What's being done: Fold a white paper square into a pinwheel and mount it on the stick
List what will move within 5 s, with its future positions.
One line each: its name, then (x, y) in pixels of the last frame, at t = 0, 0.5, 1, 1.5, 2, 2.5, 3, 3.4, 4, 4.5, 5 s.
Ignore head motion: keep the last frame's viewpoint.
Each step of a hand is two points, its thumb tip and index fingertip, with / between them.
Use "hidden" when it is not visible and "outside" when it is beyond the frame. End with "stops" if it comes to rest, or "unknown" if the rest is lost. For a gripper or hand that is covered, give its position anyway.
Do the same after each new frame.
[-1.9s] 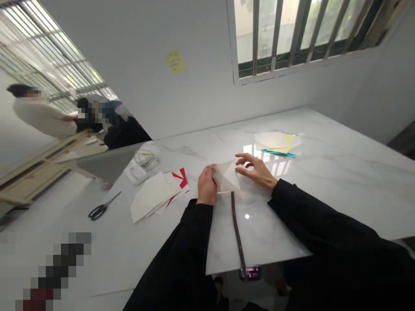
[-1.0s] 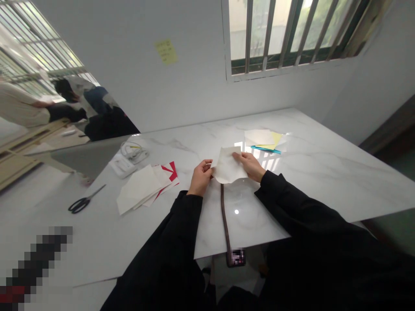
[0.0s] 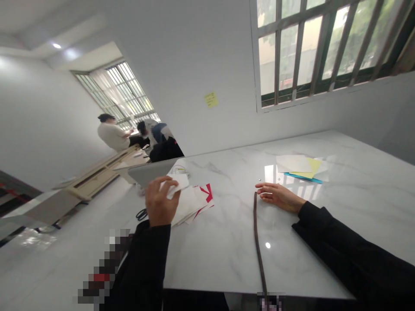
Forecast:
creased white paper square: (178, 183) (192, 204) (193, 201) (192, 198) (192, 202) stops
creased white paper square: (293, 163) (293, 163) (293, 163) (293, 163) (295, 164) (291, 166) (254, 189) (258, 183) (261, 187) (259, 187) (257, 189)
left hand: (177, 188)/(177, 187) (199, 205)/(201, 199) (206, 202)/(202, 190) (206, 199)/(204, 188) (221, 184)/(224, 181) (242, 180)/(241, 176) (254, 183)/(249, 177) (244, 179)/(246, 175) (248, 182)/(247, 172) (252, 184)/(250, 177) (249, 182)/(248, 179)
right hand: (260, 188)/(256, 186) (260, 190)/(256, 188) (261, 185)/(261, 188) (297, 165)/(297, 154) (292, 168)/(292, 169) (303, 159)/(297, 157) (268, 177)/(269, 178) (270, 179)/(269, 174) (271, 178)/(270, 178) (265, 179)/(266, 185) (264, 180)/(267, 189)

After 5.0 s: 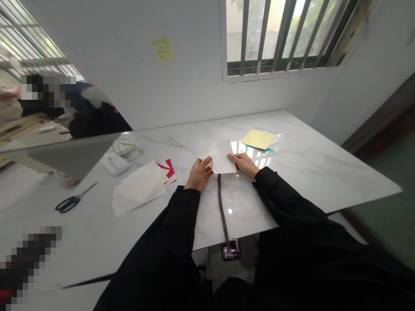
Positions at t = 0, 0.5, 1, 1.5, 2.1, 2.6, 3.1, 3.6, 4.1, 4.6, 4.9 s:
creased white paper square: (219, 156) (218, 161) (218, 161) (219, 161) (218, 163) (219, 167) stops
left hand: (212, 157)/(211, 155) (214, 159)/(211, 155) (211, 156)/(212, 157) (212, 156)/(213, 157) (218, 162)/(214, 159) (219, 161)/(217, 160) (221, 164)/(220, 161) stops

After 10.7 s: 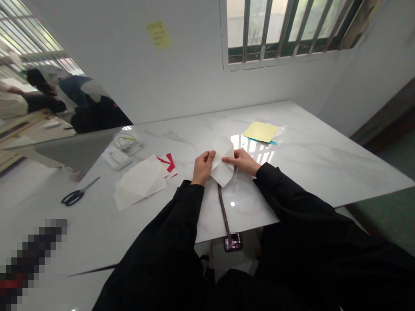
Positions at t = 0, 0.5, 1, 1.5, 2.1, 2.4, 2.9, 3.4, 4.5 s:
creased white paper square: (222, 162) (223, 160) (222, 162) (222, 161) (221, 162) (218, 161) (215, 156) (212, 154) (206, 151)
left hand: (216, 150)/(215, 161) (216, 149)/(216, 161) (224, 156)/(221, 160) (223, 157)/(221, 158) (223, 156)/(221, 157) (218, 153)/(217, 155) (214, 152)/(213, 153) (212, 152)/(211, 151) (205, 149)/(205, 148)
right hand: (221, 159)/(225, 163) (222, 158)/(223, 160) (222, 158)/(222, 158) (221, 156)/(223, 159) (227, 145)/(232, 157) (220, 156)/(229, 166) (222, 154)/(225, 161) (225, 163)/(219, 157) (219, 166)/(217, 164)

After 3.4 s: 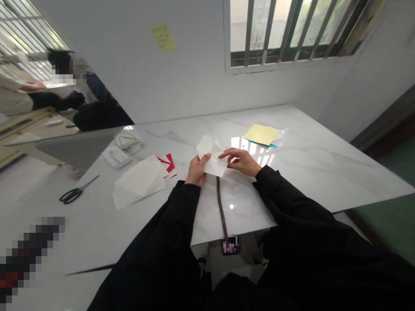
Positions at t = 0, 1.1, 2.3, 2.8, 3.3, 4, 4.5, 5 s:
creased white paper square: (212, 155) (206, 152) (210, 154) (219, 160) (221, 161) (225, 162) (220, 169) (217, 169)
long brown stick: (220, 204) (221, 204) (177, 174) stops
left hand: (213, 153)/(212, 153) (206, 150)/(205, 149) (212, 149)/(210, 149) (220, 155)/(218, 155) (219, 159)/(213, 152) (214, 170)/(215, 160) (212, 176)/(218, 168) (211, 182)/(216, 172)
right hand: (225, 164)/(219, 159) (219, 168)/(218, 166) (225, 164)/(224, 152) (228, 155)/(227, 148) (229, 159)/(229, 149) (230, 156)/(233, 155) (228, 166)/(227, 167) (227, 170)/(224, 170)

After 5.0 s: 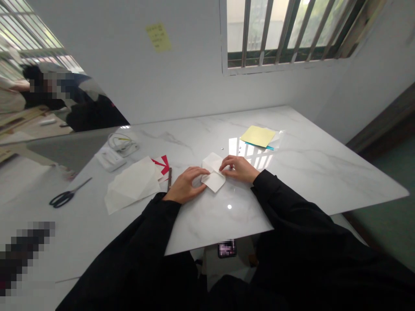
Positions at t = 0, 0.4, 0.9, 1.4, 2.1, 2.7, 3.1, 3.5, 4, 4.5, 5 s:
left hand: (207, 185)/(212, 175) (208, 187)/(212, 174) (202, 185)/(208, 173) (206, 182)/(208, 176) (205, 181)/(207, 179) (203, 178)/(204, 177) (205, 180)/(206, 177) (205, 180)/(204, 179) (207, 182)/(208, 180) (206, 180)/(206, 180) (208, 175)/(208, 173)

